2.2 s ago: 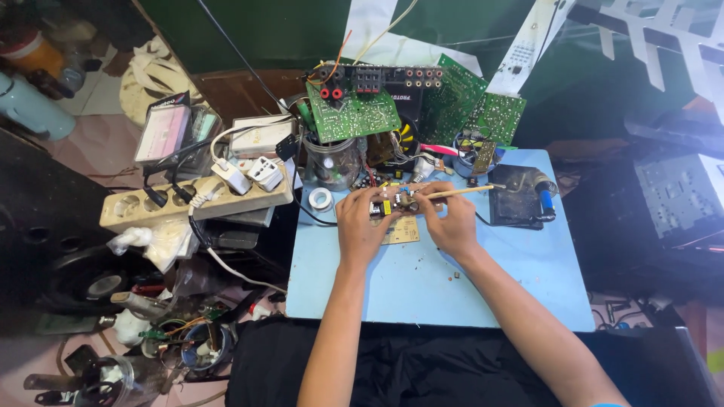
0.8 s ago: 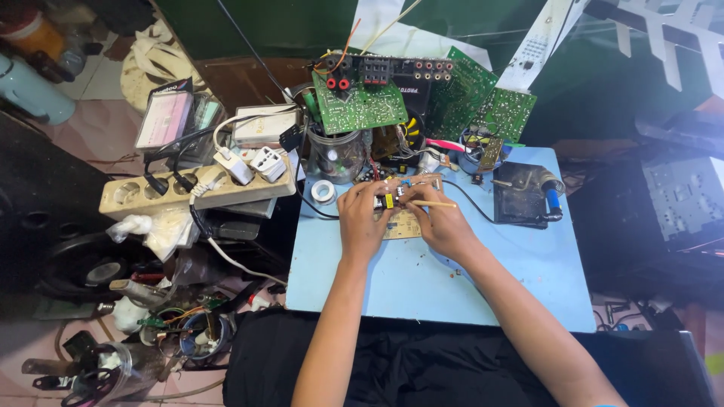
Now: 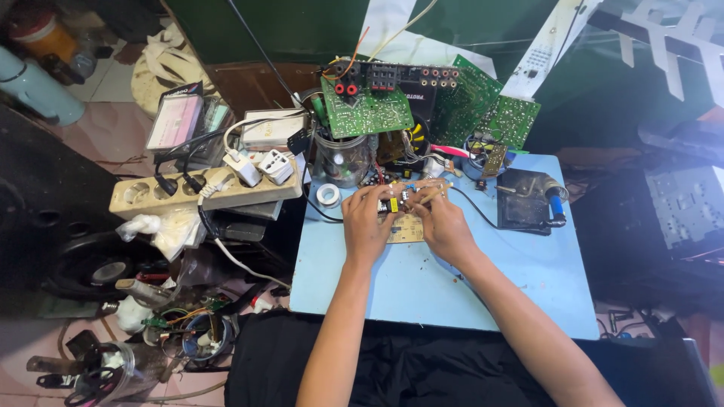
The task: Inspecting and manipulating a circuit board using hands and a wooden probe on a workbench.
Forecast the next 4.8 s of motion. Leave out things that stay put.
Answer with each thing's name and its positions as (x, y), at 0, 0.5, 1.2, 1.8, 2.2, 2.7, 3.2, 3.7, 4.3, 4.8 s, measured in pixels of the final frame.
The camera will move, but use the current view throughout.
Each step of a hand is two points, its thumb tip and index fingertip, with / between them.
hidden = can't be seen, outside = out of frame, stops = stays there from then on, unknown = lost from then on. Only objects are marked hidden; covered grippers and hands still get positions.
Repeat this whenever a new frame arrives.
wooden probe stick: (425, 200) (450, 194) (433, 193) (433, 193) (437, 195) (441, 199) (434, 195) (447, 191) (444, 197) (435, 188)

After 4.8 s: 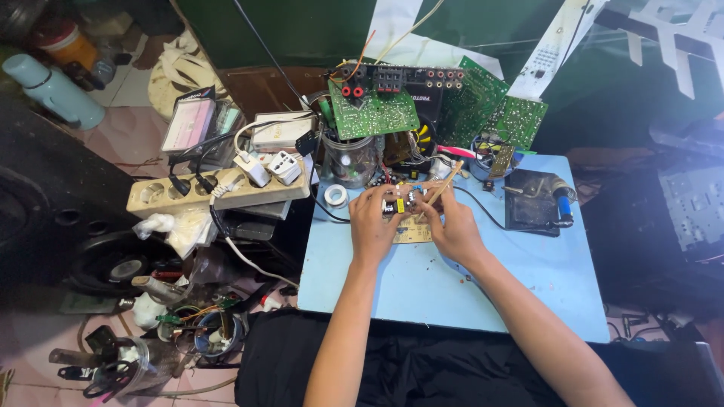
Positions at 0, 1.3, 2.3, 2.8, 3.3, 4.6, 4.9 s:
wooden probe stick: (441, 188) (447, 187) (449, 190) (455, 191) (456, 190) (457, 184) (454, 184)

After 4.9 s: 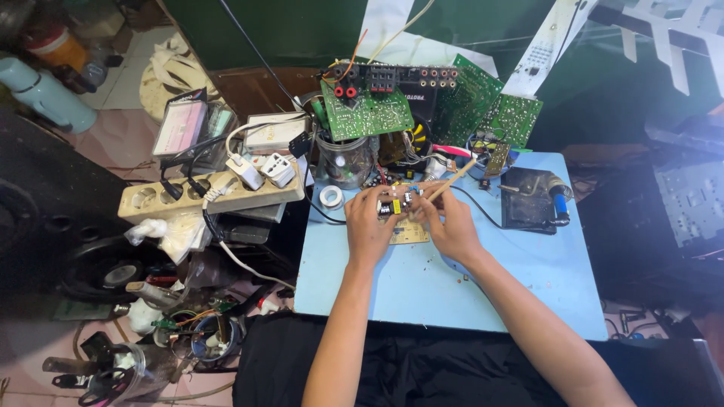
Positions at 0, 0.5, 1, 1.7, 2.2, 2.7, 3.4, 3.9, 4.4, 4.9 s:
wooden probe stick: (449, 183) (439, 193) (446, 196) (452, 187) (453, 188) (455, 185) (449, 188) (444, 192) (445, 202) (441, 206)
right hand: (423, 201)/(421, 201) (418, 202)/(419, 202) (420, 200)/(418, 200) (428, 198)/(428, 199) (426, 196)/(424, 197) (427, 198)/(427, 196) (426, 199)/(425, 200) (423, 202)/(418, 216) (421, 202)/(417, 209) (417, 204)/(411, 209)

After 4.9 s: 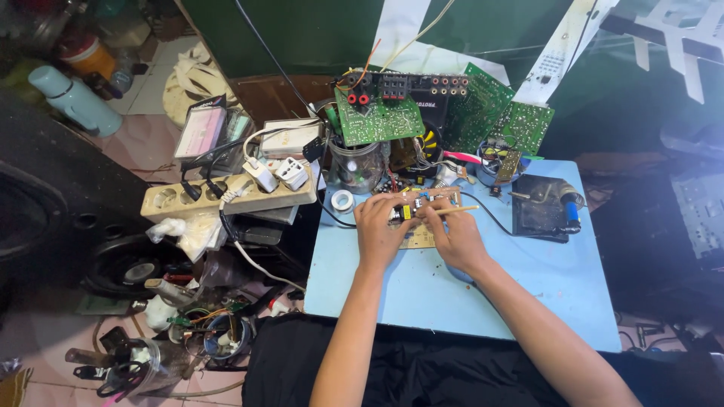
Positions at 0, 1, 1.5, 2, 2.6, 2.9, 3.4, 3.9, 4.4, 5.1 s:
wooden probe stick: (450, 211) (457, 201) (456, 204) (465, 198) (460, 199) (464, 191) (468, 194) (463, 193) (461, 184) (479, 178)
right hand: (427, 209)/(421, 214) (432, 204)/(429, 212) (430, 202)/(426, 206) (437, 199)/(432, 203) (434, 202)/(434, 204) (436, 199)/(435, 203) (438, 199)/(438, 203) (439, 203)/(438, 208) (438, 201)/(436, 208) (454, 191)/(451, 190)

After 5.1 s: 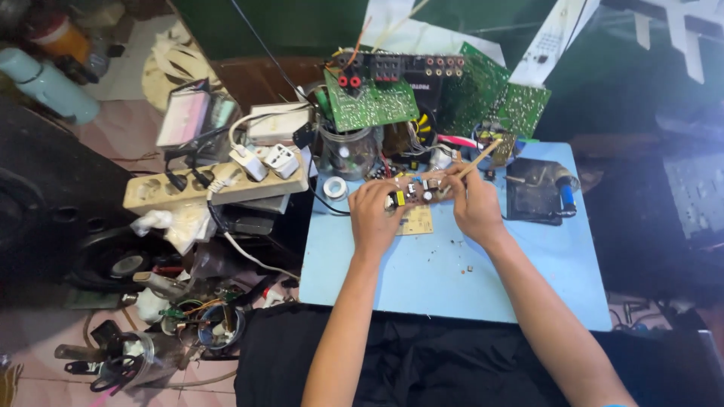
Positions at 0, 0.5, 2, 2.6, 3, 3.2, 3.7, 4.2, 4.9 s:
wooden probe stick: (474, 163) (484, 165) (473, 174) (458, 180) (460, 173) (454, 173) (470, 177) (455, 173) (470, 171)
right hand: (448, 177)/(446, 176) (458, 170)/(453, 177) (448, 174)/(446, 181) (441, 180)/(441, 185) (443, 180)/(445, 184) (440, 185)/(445, 192) (448, 174)/(442, 179) (438, 184)/(443, 192) (446, 177)/(444, 184)

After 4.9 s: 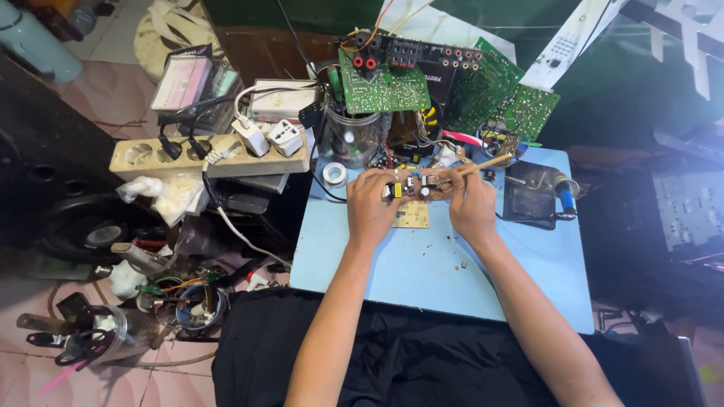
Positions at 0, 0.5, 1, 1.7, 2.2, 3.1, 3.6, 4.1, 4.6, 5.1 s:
wooden probe stick: (476, 167) (487, 155) (472, 164) (486, 170) (486, 169) (465, 204) (409, 189) (421, 182) (414, 181) (405, 182)
right hand: (452, 171)/(449, 178) (459, 168)/(455, 178) (450, 174)/(447, 181) (458, 168)/(450, 174) (461, 167)/(455, 177) (445, 174)/(435, 168) (419, 183)/(419, 171) (418, 175)/(412, 167) stops

